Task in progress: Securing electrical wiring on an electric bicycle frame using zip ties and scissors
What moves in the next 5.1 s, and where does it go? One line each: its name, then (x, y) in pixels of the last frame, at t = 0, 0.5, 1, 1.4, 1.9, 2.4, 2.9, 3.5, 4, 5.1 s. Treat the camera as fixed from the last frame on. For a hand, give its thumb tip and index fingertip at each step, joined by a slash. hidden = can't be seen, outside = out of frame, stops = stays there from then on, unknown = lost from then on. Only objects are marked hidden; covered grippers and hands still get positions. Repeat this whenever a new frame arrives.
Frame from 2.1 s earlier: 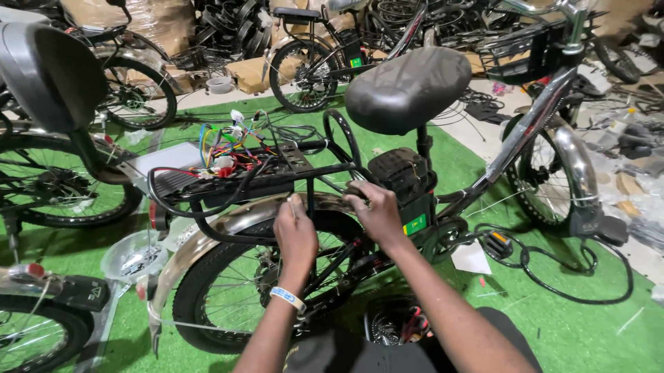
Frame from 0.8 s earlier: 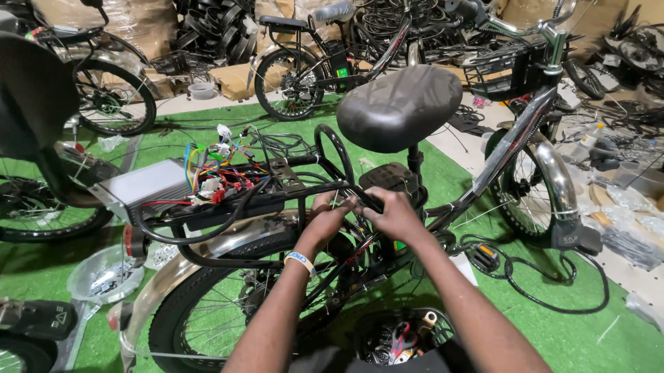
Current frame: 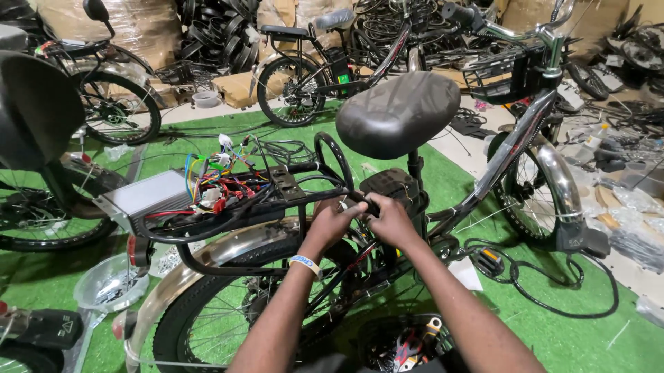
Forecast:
white zip tie: (350, 202) (351, 196) (384, 191) (382, 226) (362, 253) (363, 192) (365, 194) (364, 211) (369, 202) (374, 209)
left hand: (368, 206)/(363, 206) (362, 205)/(358, 201) (359, 208)/(349, 209) (360, 208)/(361, 189) (355, 208)/(353, 218) (345, 202)/(346, 203) (351, 208)/(350, 207) (364, 207)/(357, 209) (371, 208)/(367, 201) (371, 204)/(371, 206)
right hand: (370, 221)/(364, 211) (357, 182)/(350, 172) (429, 195)/(428, 195) (387, 271)/(380, 255) (364, 281)/(353, 290) (356, 214)/(361, 225) (359, 212)/(367, 210) (362, 216)/(369, 217) (371, 210)/(376, 215) (392, 207)/(392, 201)

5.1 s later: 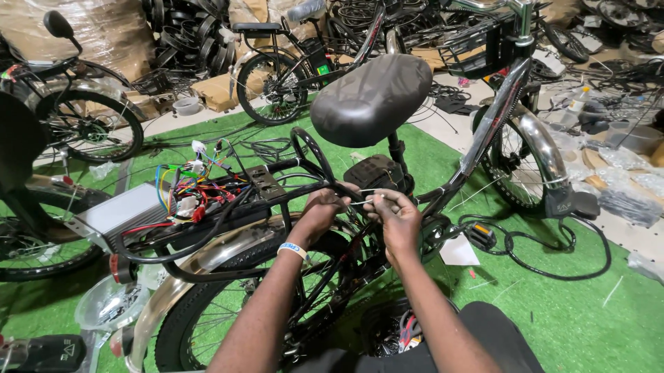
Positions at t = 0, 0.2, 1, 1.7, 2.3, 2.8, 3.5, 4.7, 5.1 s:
left hand: (356, 197)/(357, 199) (354, 199)/(360, 190) (354, 204)/(360, 193) (353, 202)/(348, 212) (352, 202)/(354, 210) (351, 202)/(341, 216) (353, 206)/(360, 196) stops
right hand: (377, 197)/(376, 192) (380, 196)/(386, 193) (381, 198)/(384, 191) (381, 198)/(380, 191) (381, 203)/(381, 198) (382, 208)/(384, 199) (382, 208)/(384, 198) (370, 208)/(369, 198) (372, 204)/(372, 193)

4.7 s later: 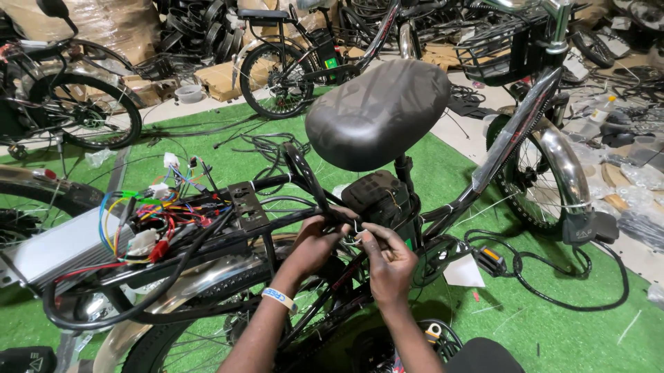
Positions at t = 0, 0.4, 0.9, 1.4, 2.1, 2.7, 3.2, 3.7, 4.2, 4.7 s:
white zip tie: (353, 232) (360, 230) (360, 222) (364, 219) (367, 220) (367, 222) (364, 226) (370, 217) (372, 219) (365, 220)
left hand: (347, 232)/(354, 220) (357, 224)/(357, 221) (362, 224)/(363, 220) (362, 223)/(362, 218) (365, 229)/(358, 210) (360, 236)/(350, 212) (359, 231)/(351, 212) (357, 223)/(347, 219) (348, 232)/(343, 225) (349, 245)/(344, 225)
right hand: (365, 237)/(365, 224) (368, 233)/(368, 219) (363, 229)/(363, 214) (367, 224)/(365, 222) (367, 226)/(368, 222) (377, 235)/(373, 241) (378, 243)/(370, 248) (404, 217)/(404, 218) (403, 214)/(400, 214) (381, 234)/(372, 223)

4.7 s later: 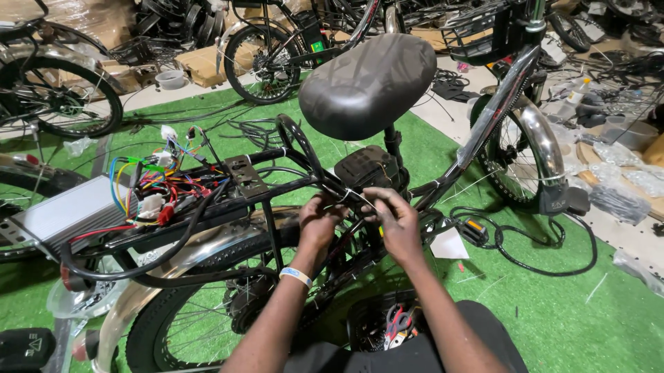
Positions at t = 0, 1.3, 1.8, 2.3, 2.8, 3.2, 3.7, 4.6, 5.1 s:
white zip tie: (357, 197) (353, 195) (354, 194) (354, 195) (357, 199) (366, 209) stops
left hand: (344, 215)/(339, 197) (342, 212)/(340, 195) (342, 212)/(340, 197) (349, 201)/(341, 194) (352, 202)/(343, 195) (373, 244)/(367, 230) (386, 327)/(386, 321) (374, 319)/(376, 317) (382, 333)/(373, 329)
right hand: (376, 201)/(367, 191) (369, 194)/(358, 201) (381, 172)/(373, 176) (369, 177)/(359, 185) (398, 184)/(396, 183) (417, 232)/(415, 230) (409, 328)/(412, 326) (408, 354)/(416, 343) (402, 334)/(406, 330)

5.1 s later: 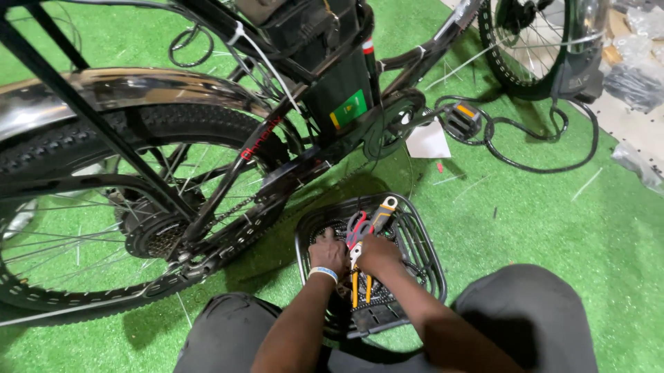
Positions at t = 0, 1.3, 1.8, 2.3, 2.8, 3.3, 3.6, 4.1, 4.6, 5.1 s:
white zip tie: hidden hidden hidden hidden (343, 169) (348, 170) (364, 142) (377, 122) (431, 98) (403, 125)
red and grey scissors: (357, 230) (357, 230) (357, 230) (357, 230) (357, 230) (357, 230) (357, 230) (357, 230) (346, 212) (381, 255)
left hand: (345, 255)/(335, 250) (338, 251)/(336, 250) (339, 250)/(335, 244) (321, 233)/(315, 229) (311, 170)/(315, 171) (335, 174)/(334, 176) (336, 180)/(334, 182) (248, 111)/(239, 106) (249, 120)/(239, 111) (365, 238)/(367, 207)
right hand: (363, 259)/(370, 254) (351, 211)/(357, 209) (338, 219)/(344, 215) (335, 218)/(338, 217) (359, 166)/(365, 170) (361, 158)/(358, 155) (357, 160)/(356, 152) (363, 144)/(370, 144) (409, 118)/(393, 118) (380, 147)/(362, 155)

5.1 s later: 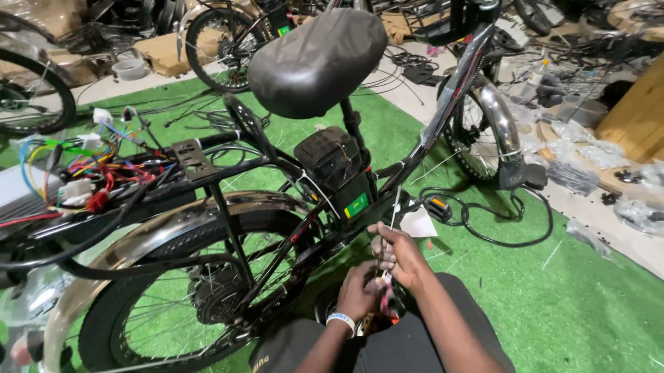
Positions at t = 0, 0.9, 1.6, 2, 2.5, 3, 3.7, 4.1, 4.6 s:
white zip tie: (394, 212) (332, 210) (343, 149) (294, 172) (284, 162) (291, 162) (292, 150) (288, 153) (278, 155)
left hand: (377, 285)/(377, 264) (323, 225)/(330, 231) (281, 187)/(275, 171) (281, 186)/(275, 169) (290, 179)/(283, 182) (288, 179)/(280, 174) (283, 178)/(275, 161) (281, 179)/(276, 171) (274, 178)/(267, 167)
right hand: (382, 225)/(372, 230) (338, 222)/(334, 215) (339, 169)/(339, 164) (307, 172)/(309, 166) (301, 171)/(301, 169) (317, 158)/(311, 162) (279, 165)/(276, 152) (278, 162)/(273, 153) (285, 158)/(280, 154)

